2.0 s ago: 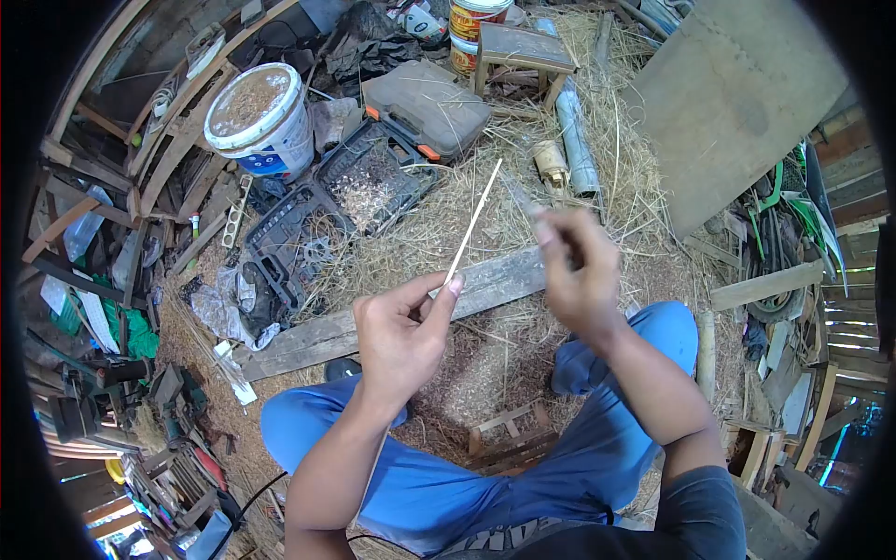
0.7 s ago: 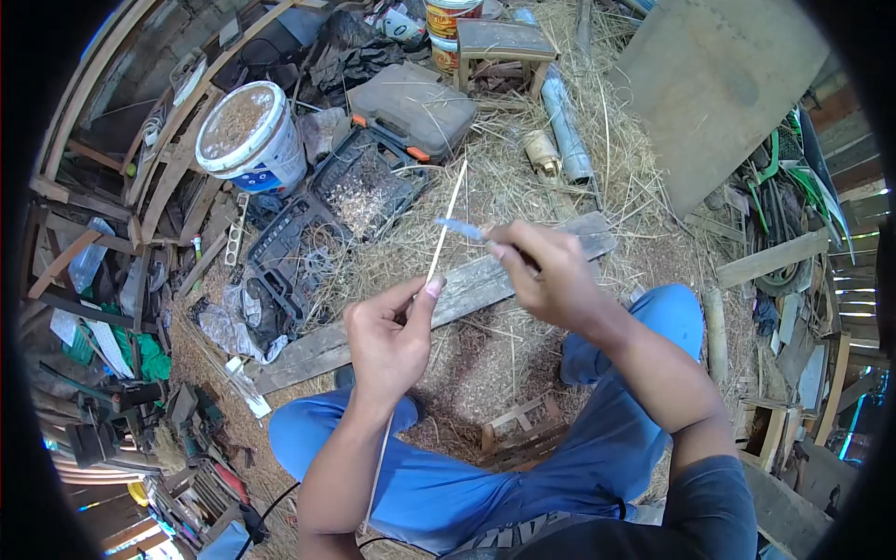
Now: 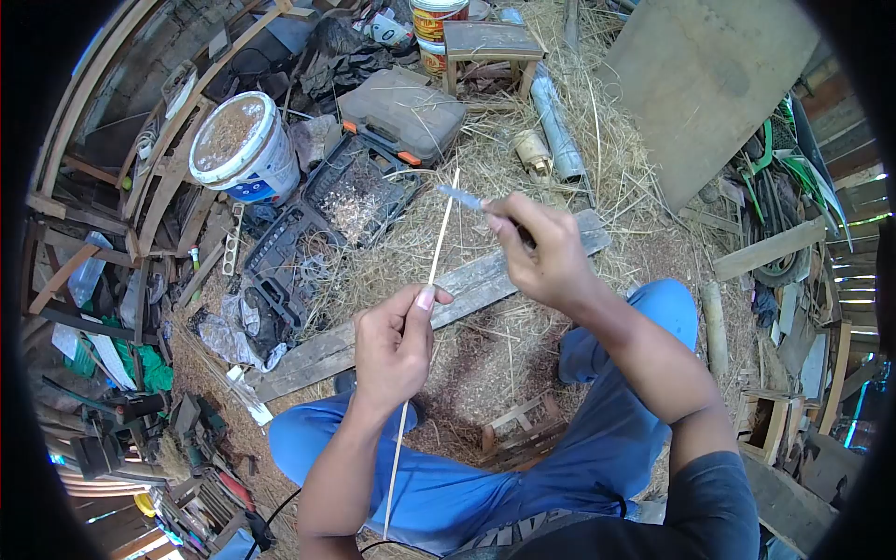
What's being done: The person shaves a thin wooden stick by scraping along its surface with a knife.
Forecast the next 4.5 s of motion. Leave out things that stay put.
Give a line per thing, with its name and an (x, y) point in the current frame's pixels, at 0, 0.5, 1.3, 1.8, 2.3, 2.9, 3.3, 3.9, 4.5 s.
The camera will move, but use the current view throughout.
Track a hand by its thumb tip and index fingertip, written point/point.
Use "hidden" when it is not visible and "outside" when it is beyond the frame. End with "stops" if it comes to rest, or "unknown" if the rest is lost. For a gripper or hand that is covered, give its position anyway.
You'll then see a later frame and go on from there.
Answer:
thin wooden stick: (430, 284) (432, 279) (427, 279) (429, 280) (452, 278) (465, 268) stops
knife with dark handle: (491, 210) (484, 232) (481, 226) (522, 202) (513, 215) (532, 184) (532, 175) stops
left hand: (427, 288)/(446, 299) (432, 281)/(453, 281) (426, 281)/(446, 290) (421, 279)/(450, 298) (449, 277)/(471, 296) (467, 269)/(484, 287) (463, 265)/(478, 282) (461, 264)/(485, 281) (456, 265)/(474, 277)
right hand: (497, 220)/(493, 209) (487, 245)/(481, 235) (491, 227)/(487, 222) (506, 186)/(494, 190) (472, 209)/(474, 215) (509, 156)/(493, 177) (505, 159)/(490, 173) (506, 156)/(497, 177) (515, 152)/(500, 182)

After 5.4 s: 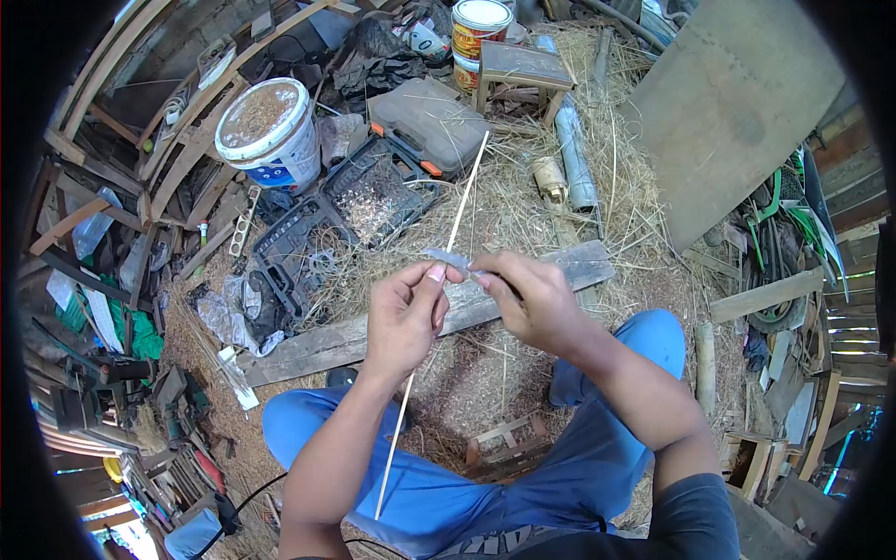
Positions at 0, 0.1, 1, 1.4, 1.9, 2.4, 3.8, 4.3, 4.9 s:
thin wooden stick: (444, 267) (443, 272) (449, 273) (451, 279) (449, 278) (452, 279) (454, 288) stops
knife with dark handle: (480, 270) (478, 277) (484, 280) (509, 245) (483, 281) (494, 271) (509, 248) (516, 237) (501, 261)
left hand: (441, 262)/(459, 275) (442, 266)/(459, 281) (445, 275)/(457, 293) (449, 284)/(460, 302) (447, 283)/(458, 295) (448, 283)/(456, 291) (450, 294)/(454, 293) (456, 297)/(461, 303) (455, 289)/(461, 304)
right hand: (486, 275)/(479, 263) (487, 279)/(481, 270) (490, 279)/(484, 271) (509, 252)/(508, 246) (488, 278)/(485, 276) (498, 272)/(497, 268) (519, 238)/(520, 237) (528, 231)/(527, 228) (506, 262)/(506, 258)

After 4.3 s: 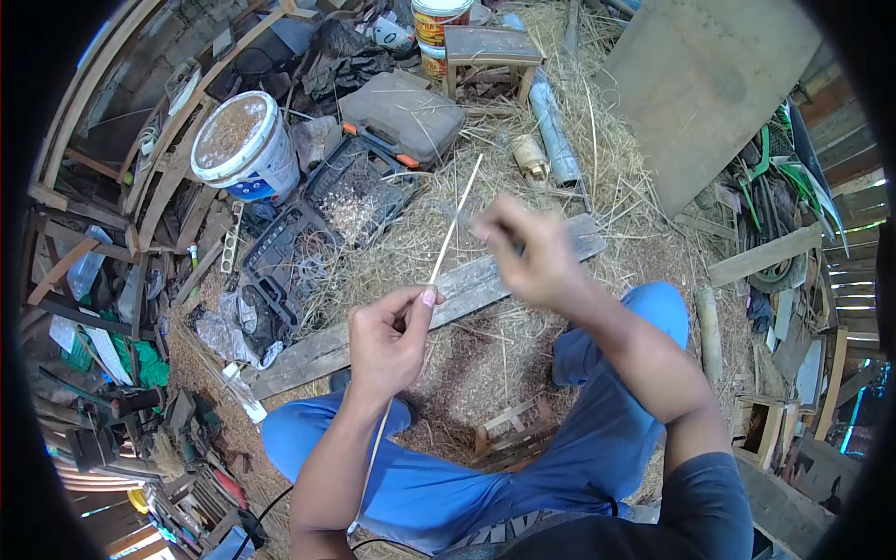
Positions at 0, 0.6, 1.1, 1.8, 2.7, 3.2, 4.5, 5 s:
thin wooden stick: (430, 286) (429, 284) (429, 285) (438, 297) (458, 288) (414, 233) (320, 182) (315, 195)
knife with dark handle: (483, 224) (468, 251) (478, 225) (513, 180) (538, 179) (573, 140) (418, 116) (367, 132)
left hand: (429, 292)/(437, 297) (427, 285)/(436, 298) (429, 284)/(442, 307) (432, 297)/(444, 322) (451, 288)/(466, 317) (418, 241)/(436, 235) (317, 183)/(345, 184) (315, 198)/(337, 191)
right hand: (495, 216)/(493, 212) (473, 251)/(474, 247) (483, 229)/(486, 226) (517, 183)/(518, 181) (515, 159)/(505, 169) (574, 109)/(543, 111) (410, 117)/(403, 120) (367, 133)/(371, 122)

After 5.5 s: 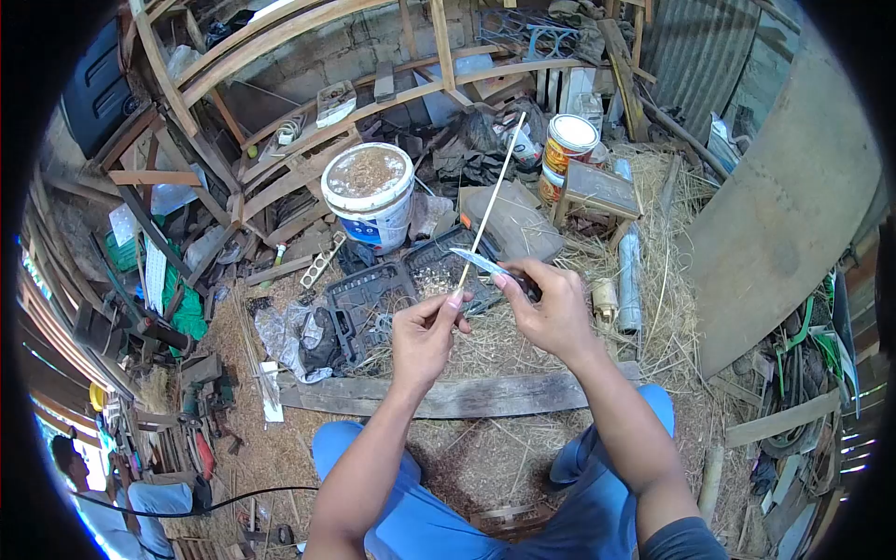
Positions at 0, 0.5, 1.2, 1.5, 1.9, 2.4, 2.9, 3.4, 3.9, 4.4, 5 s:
thin wooden stick: (459, 288) (480, 312) (498, 327) (494, 327) (493, 328) (480, 331) (482, 335) (489, 345) (485, 330) (493, 343) (506, 344)
knife with dark handle: (504, 273) (511, 294) (524, 329) (529, 319) (538, 305) (548, 303) (528, 312) (599, 257) (512, 327) (579, 277) (600, 275)
left hand: (460, 293)/(469, 291) (481, 313)/(487, 303) (497, 334)/(500, 331) (495, 331)/(498, 330) (493, 331)/(498, 328) (478, 334)/(484, 335) (482, 337)/(489, 340) (487, 345)/(493, 347) (482, 334)/(490, 325) (493, 349)/(499, 334) (506, 351)/(508, 333)
right hand: (503, 277)/(509, 267) (520, 303)/(514, 287) (536, 339)/(527, 324) (538, 329)/(529, 314) (543, 317)/(536, 304) (560, 304)/(557, 295) (538, 319)/(529, 306) (601, 266)/(598, 256) (522, 336)/(516, 325) (581, 295)/(573, 285) (605, 278)/(606, 272)

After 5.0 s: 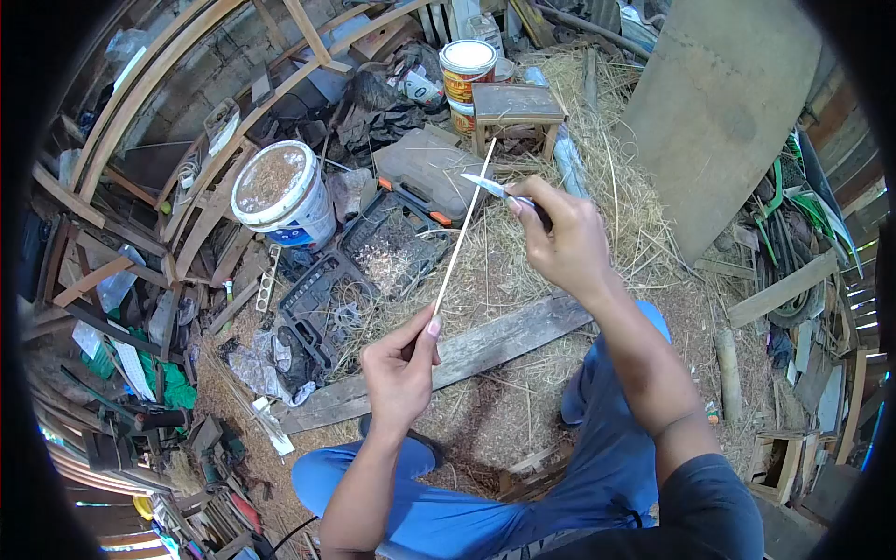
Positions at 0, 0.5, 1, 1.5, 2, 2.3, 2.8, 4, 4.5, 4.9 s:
thin wooden stick: (434, 315) (430, 310) (422, 318) (419, 318) (423, 326) (420, 321) (406, 334) (410, 330) (411, 324) (403, 324)
knife with dark handle: (514, 199) (536, 204) (533, 213) (484, 299) (464, 340) (459, 344) (459, 337) (487, 299) (457, 336) (474, 300)
left hand: (436, 323)/(432, 301) (424, 323)/(422, 303) (427, 322)/(422, 303) (418, 327)/(419, 314) (419, 333)/(426, 326) (412, 326)/(417, 316) (394, 343)/(398, 338) (402, 337)/(403, 333) (405, 333)/(404, 324) (399, 331)/(397, 323)
right hand: (521, 200)/(522, 193) (520, 187)/(515, 193) (533, 180)/(505, 181) (478, 287)/(462, 292) (456, 333)/(440, 325) (450, 333)/(426, 329) (453, 331)/(430, 333) (478, 292)/(456, 296) (450, 326)/(432, 333) (457, 308)/(438, 315)

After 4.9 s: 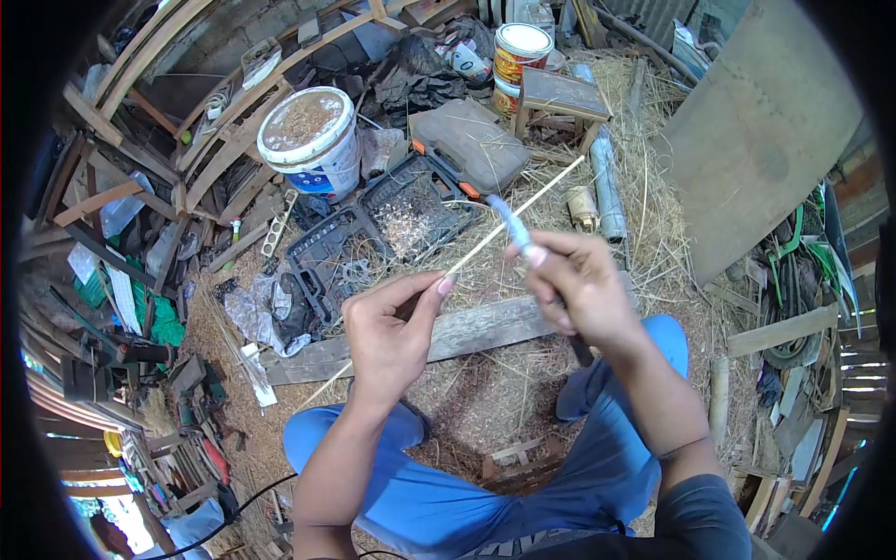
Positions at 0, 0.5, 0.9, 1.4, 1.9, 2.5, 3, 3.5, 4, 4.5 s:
thin wooden stick: (449, 274) (446, 272) (451, 267) (450, 272) (444, 271) (439, 267) (446, 259) (442, 263) (428, 269) (439, 263)
knife with dark handle: (535, 259) (520, 268) (495, 293) (503, 280) (528, 258) (585, 214) (526, 240) (517, 249) (610, 203) (529, 250)
left hand: (444, 281)/(442, 272) (445, 279)/(440, 272) (446, 275)/(443, 266) (445, 277)/(442, 268) (436, 278)/(434, 272) (435, 271)/(432, 272) (436, 261)/(438, 269) (434, 267)/(436, 274) (419, 269)/(420, 281) (431, 264)/(432, 277)
right hand: (516, 264)/(492, 269) (514, 260)/(490, 262) (493, 280)/(471, 284) (500, 272)/(478, 281) (516, 253)/(495, 258) (581, 192)/(557, 190) (522, 228)/(497, 231) (513, 237)/(491, 245) (605, 176)/(580, 174) (521, 241)/(497, 245)

